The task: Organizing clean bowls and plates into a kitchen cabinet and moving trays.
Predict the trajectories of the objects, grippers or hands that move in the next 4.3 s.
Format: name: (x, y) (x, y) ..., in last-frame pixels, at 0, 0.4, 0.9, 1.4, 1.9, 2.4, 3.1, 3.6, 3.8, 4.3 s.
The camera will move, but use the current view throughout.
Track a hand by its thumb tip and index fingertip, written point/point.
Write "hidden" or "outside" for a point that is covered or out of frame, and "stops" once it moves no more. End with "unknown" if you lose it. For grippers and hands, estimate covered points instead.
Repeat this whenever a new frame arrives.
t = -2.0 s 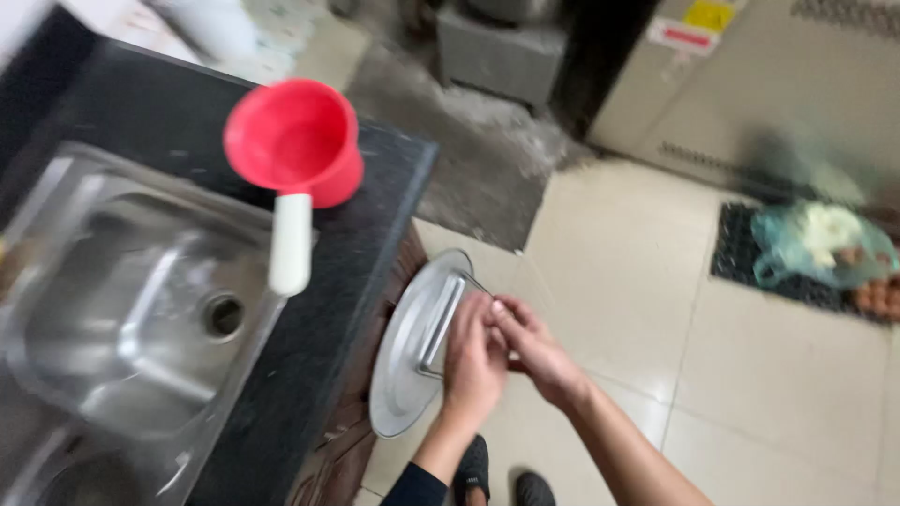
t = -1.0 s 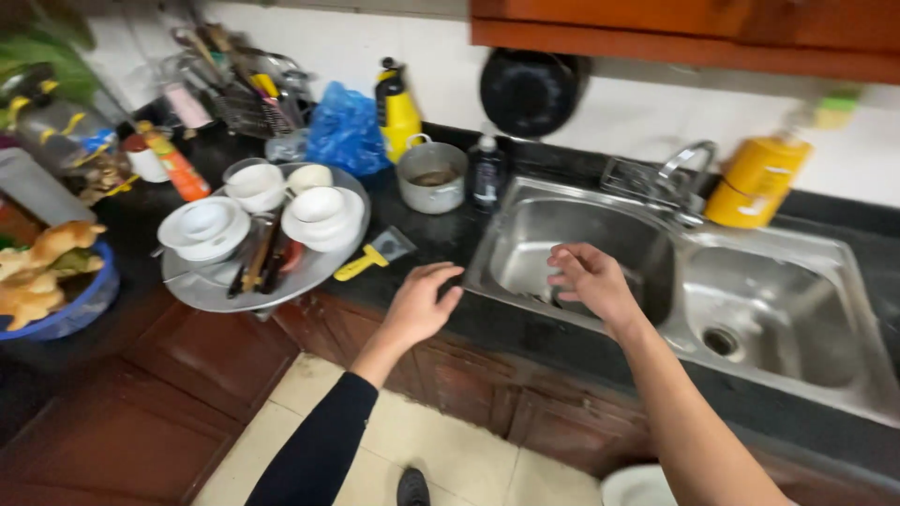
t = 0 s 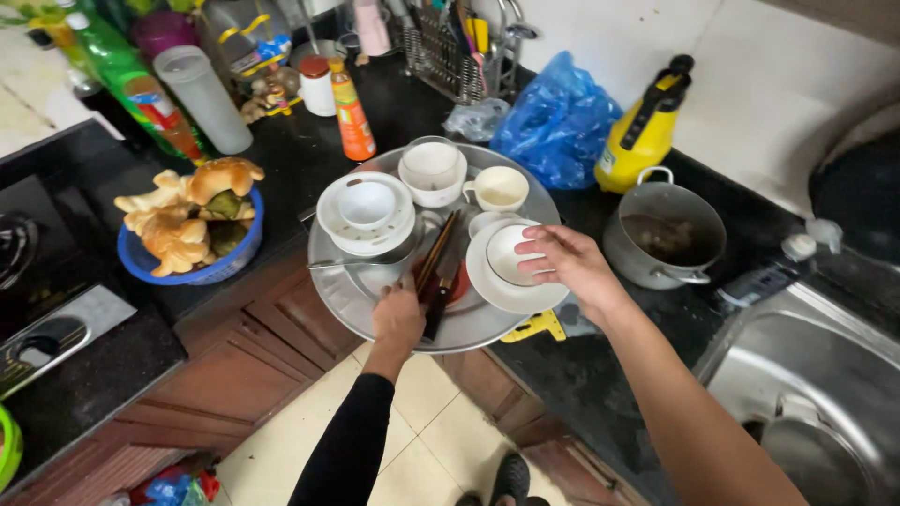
bunch of wooden chopsticks: (436, 250) (433, 249) (487, 154) (442, 82) hidden hidden hidden hidden hidden hidden
large metal spoon with black handle: (427, 331) (427, 331) (427, 331) (427, 331) (427, 331) (427, 331) (427, 331) (427, 331) (427, 331) (426, 280)
left hand: (421, 307)/(406, 271) (415, 299)/(400, 276) (477, 226)/(461, 186) outside/(415, 15) outside outside (501, 35)/(524, 12) (444, 126)/(448, 124) (432, 178)/(430, 179) (407, 279)/(406, 254)
right hand: (539, 237)/(525, 237) (520, 195)/(504, 199) (469, 149)/(467, 175) (436, 84)/(454, 90) (516, 80)/(528, 75) (537, 105)/(540, 102) (538, 119)/(535, 123) (509, 115)/(505, 125) (498, 130)/(493, 137) (446, 181)/(445, 189)

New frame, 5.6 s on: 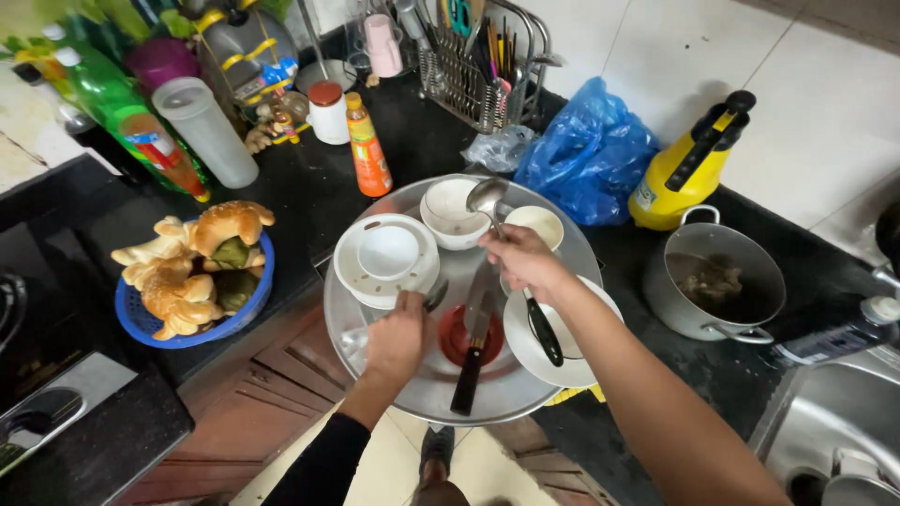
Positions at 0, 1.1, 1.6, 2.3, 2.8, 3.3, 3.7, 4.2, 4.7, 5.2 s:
large metal spoon with black handle: (512, 267) (525, 162) (494, 156) (440, 59) outside (420, 22) stops
slim steel utensil: (429, 298) outside outside hidden hidden hidden hidden hidden hidden hidden
kitchen knife with black handle: (475, 337) (475, 337) (475, 337) (475, 337) (475, 337) (475, 337) (475, 337) (483, 339) (478, 308) outside
left hand: (425, 318)/(414, 308) outside outside (396, 4)/outside outside (408, 11)/outside (464, 116)/(462, 116) (454, 369)/(466, 368) (443, 316)/(473, 302) outside
right hand: (484, 244)/(480, 246) (491, 87)/(477, 97) (472, 110)/(468, 110) (434, 49)/(427, 58) (478, 81)/(477, 84) (501, 112)/(504, 113) (519, 142)/(519, 143) (547, 213)/(540, 214) (551, 203)/(542, 202) (558, 88)/(546, 92)

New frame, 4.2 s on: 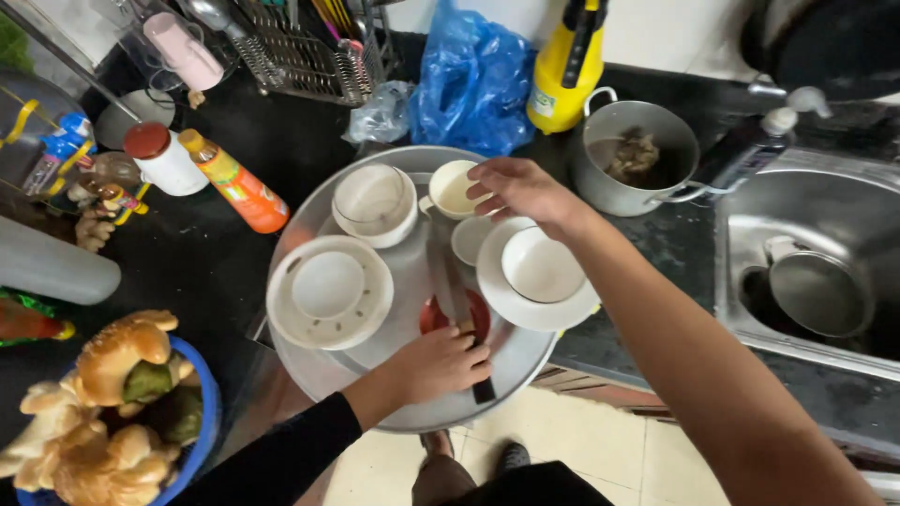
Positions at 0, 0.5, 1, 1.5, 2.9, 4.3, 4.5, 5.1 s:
kitchen knife with black handle: (458, 312) (454, 322) outside outside hidden hidden hidden hidden
clear glass bowl: (373, 200) (373, 200) (373, 200) (373, 200) (386, 197) (377, 202) (335, 170) (100, 228)
small white chopper blade: (505, 216) (505, 216) (505, 216) (505, 216) (507, 213) (367, 201) (321, 167) (112, 232)
left hand: (465, 376)/(476, 367) (440, 346)/(464, 317) outside outside (393, 161)/(391, 144) (354, 209)/(353, 200) (307, 190)/(298, 178) (72, 228)/(88, 247)
right hand: (481, 174)/(470, 177) (484, 165)/(471, 167) (429, 31)/(416, 40) (395, 14)/(395, 26) (500, 201)/(517, 214) (377, 178)/(382, 184) (334, 118)/(332, 123) (294, 150)/(295, 155)

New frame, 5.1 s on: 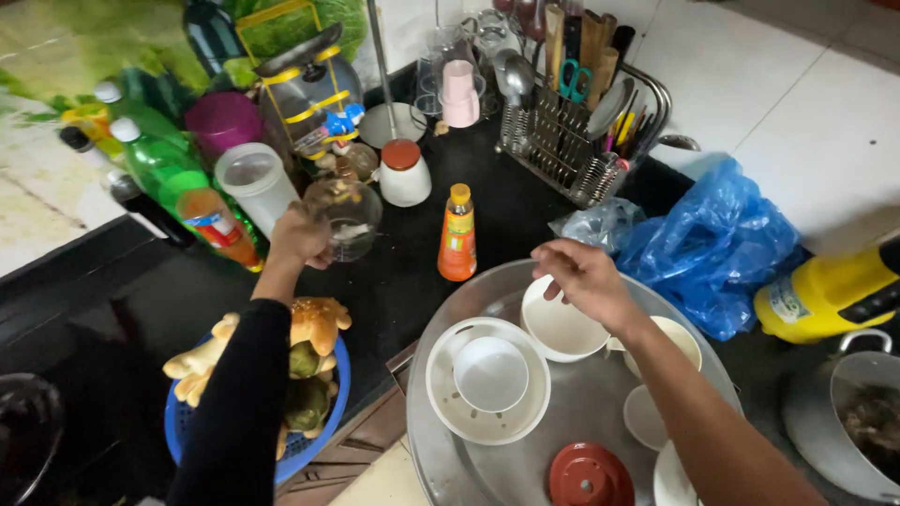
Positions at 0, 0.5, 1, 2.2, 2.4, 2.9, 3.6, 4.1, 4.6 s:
clear glass bowl: (342, 221) (341, 215) (359, 205) hidden hidden hidden hidden hidden hidden
small white chopper blade: (352, 232) (350, 220) (364, 215) hidden hidden hidden hidden hidden hidden
cream plastic mug: (672, 347) (672, 347) (657, 349) outside outside outside outside outside outside
left hand: (330, 216)/(328, 234) (337, 220)/(338, 228) (436, 196)/(421, 171) outside outside outside outside outside outside
right hand: (546, 256)/(538, 256) (596, 287)/(593, 285) (686, 353)/(698, 333) outside outside outside outside outside unknown

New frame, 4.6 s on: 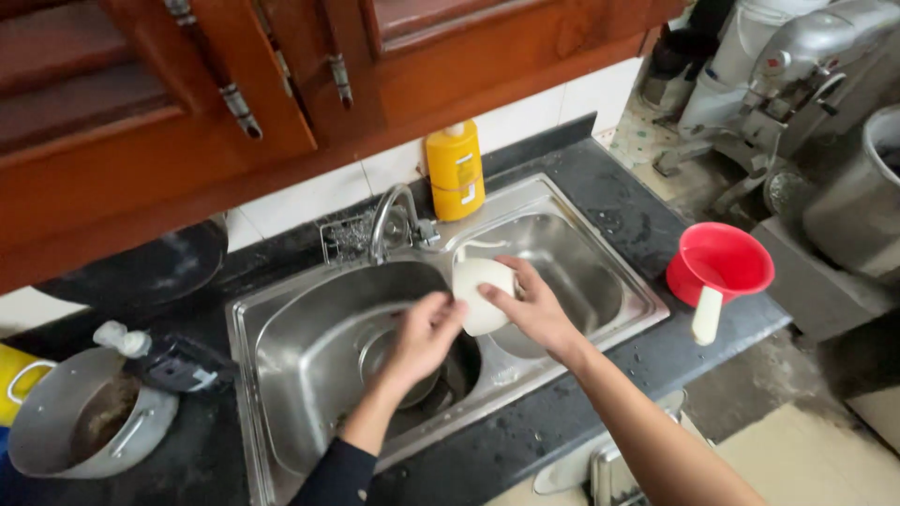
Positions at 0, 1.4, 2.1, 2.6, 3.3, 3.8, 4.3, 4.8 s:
cream plastic mug: (482, 294) (531, 172) (457, 70) (457, 70) (457, 70) (457, 70) hidden hidden
cream plastic mug: hidden (338, 135) (338, 135) (338, 135) (306, 126) (317, 110) (328, 144) (250, 294)
yellow and green pastry brush: hidden (462, 101) (453, 117) (446, 83) (468, 259) (470, 273) (486, 255) (404, 291)
left hand: (464, 309)/(466, 305) (505, 78)/(498, 53) (480, 113)/(466, 102) (447, 99)/(433, 86) (304, 120)/(244, 103) (284, 87)/(274, 89) (296, 120)/(282, 108) (233, 306)/(197, 257)
right hand: (483, 288)/(489, 260) (545, 191)/(564, 157) (524, 173)/(541, 141) (527, 184)/(523, 164) (489, 196)/(460, 192) (487, 210)/(457, 207) (501, 186)/(469, 195) (455, 226)/(423, 237)

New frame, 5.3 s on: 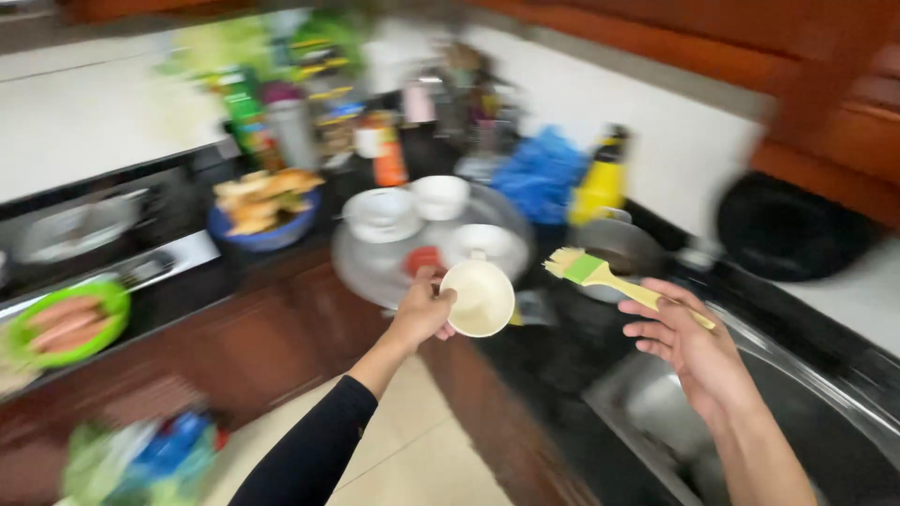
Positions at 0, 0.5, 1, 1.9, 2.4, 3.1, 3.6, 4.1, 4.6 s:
cream plastic mug: (477, 297) (80, 360) (138, 324) (135, 267) (113, 240) hidden hidden hidden hidden
yellow and green pastry brush: (616, 282) (232, 288) (227, 258) (190, 227) stops
louvered wooden cabinet door: (844, 112) (844, 112) (844, 112) (844, 112) (844, 112) (844, 112) outside outside (753, 74)
left hand: (450, 289)/(442, 271) (66, 379)/(58, 370) (131, 344)/(127, 336) (135, 286)/(129, 300) (234, 227)/(232, 204) (534, 298)/(552, 264) (652, 321)/(673, 279) outside (643, 221)/(613, 126)
right hand: (661, 303)/(644, 286) (274, 274)/(263, 280) (249, 274)/(247, 269) (189, 250)/(201, 248) (250, 208)/(244, 215) outside outside outside (621, 292)/(616, 257)

